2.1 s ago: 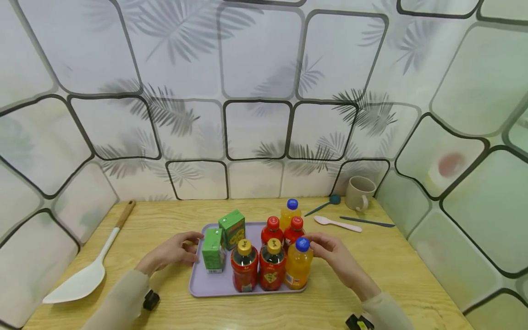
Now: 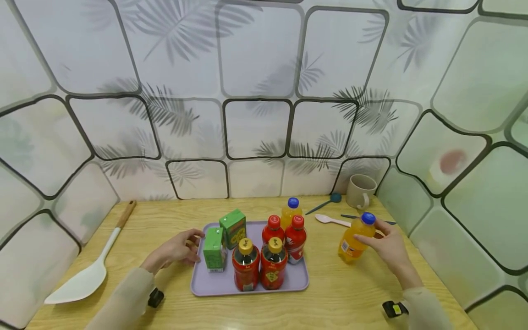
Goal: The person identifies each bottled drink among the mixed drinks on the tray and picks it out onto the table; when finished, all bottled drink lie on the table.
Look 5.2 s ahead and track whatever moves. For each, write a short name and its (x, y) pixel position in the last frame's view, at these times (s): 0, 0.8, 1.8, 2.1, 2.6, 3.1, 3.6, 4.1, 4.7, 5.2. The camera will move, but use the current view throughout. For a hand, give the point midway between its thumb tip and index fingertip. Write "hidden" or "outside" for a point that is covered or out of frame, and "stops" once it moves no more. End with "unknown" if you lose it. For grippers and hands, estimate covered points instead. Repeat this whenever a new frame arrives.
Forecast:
orange juice bottle with blue cap: (356, 238) (374, 228) (388, 228) stops
right hand: (359, 225) (375, 216) (389, 214) (391, 213) (396, 212) (391, 212) (345, 217) (310, 227) (293, 230) (291, 231)

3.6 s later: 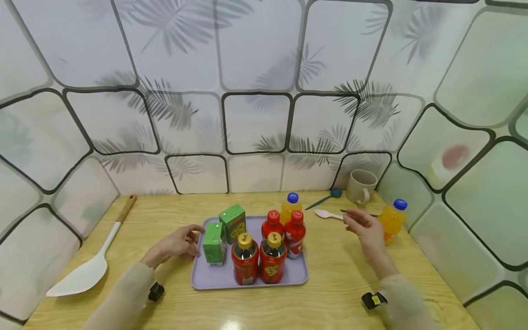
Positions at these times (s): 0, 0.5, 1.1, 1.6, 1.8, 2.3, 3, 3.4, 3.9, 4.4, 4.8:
red bottle with red cap: (295, 235) (295, 235) (294, 235) (295, 234) (297, 232) (309, 229) (337, 229) (353, 231) (373, 233) (390, 237) (399, 239)
right hand: (345, 213) (310, 222) (292, 226) (291, 227) (293, 225) (306, 220) (337, 219) (353, 221) (374, 222) (390, 224) (399, 227)

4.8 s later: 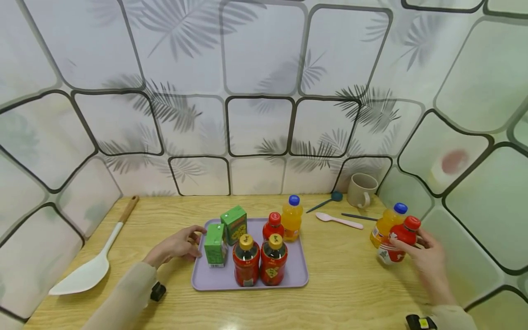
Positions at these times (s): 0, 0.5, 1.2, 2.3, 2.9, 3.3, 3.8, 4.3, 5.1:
right hand: (399, 230) (405, 232) (414, 230) (390, 222) (333, 230) (303, 240) (281, 248) (272, 250) (280, 249)

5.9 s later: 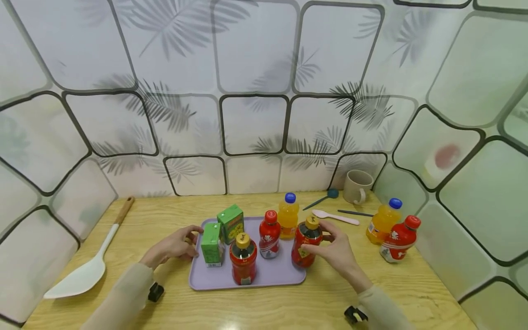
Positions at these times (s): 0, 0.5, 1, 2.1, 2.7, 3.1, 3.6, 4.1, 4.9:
dark tea bottle with red label and yellow cap: (307, 242) (323, 236) (338, 230) (356, 226) (361, 223) stops
right hand: (306, 231) (325, 224) (342, 218) (360, 214) (364, 211) (366, 210) (367, 208) (365, 210) (314, 218)

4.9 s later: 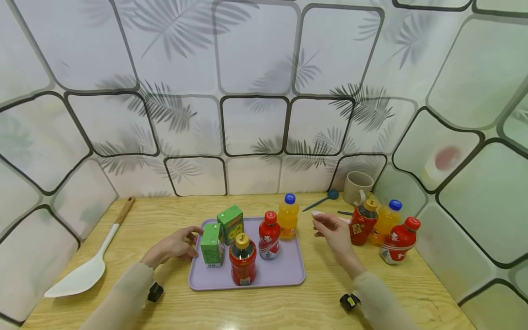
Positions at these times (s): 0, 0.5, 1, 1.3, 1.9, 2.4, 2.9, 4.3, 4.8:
orange juice bottle with blue cap: (287, 217) (287, 217) (287, 218) (288, 218) (302, 219) (317, 225) (330, 232) (369, 240) (375, 242)
right hand: (314, 219) (298, 211) (288, 207) (287, 206) (301, 207) (318, 212) (332, 218) (371, 226) (378, 227)

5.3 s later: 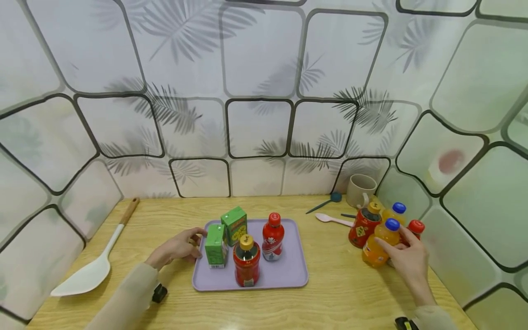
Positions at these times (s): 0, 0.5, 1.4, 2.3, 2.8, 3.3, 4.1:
red bottle with red cap: (273, 237) (273, 237) (273, 237) (273, 237) (273, 237) (273, 237) (293, 233)
right hand: (385, 229) (388, 228) (353, 225) (289, 234) (273, 229) (270, 227) (292, 223)

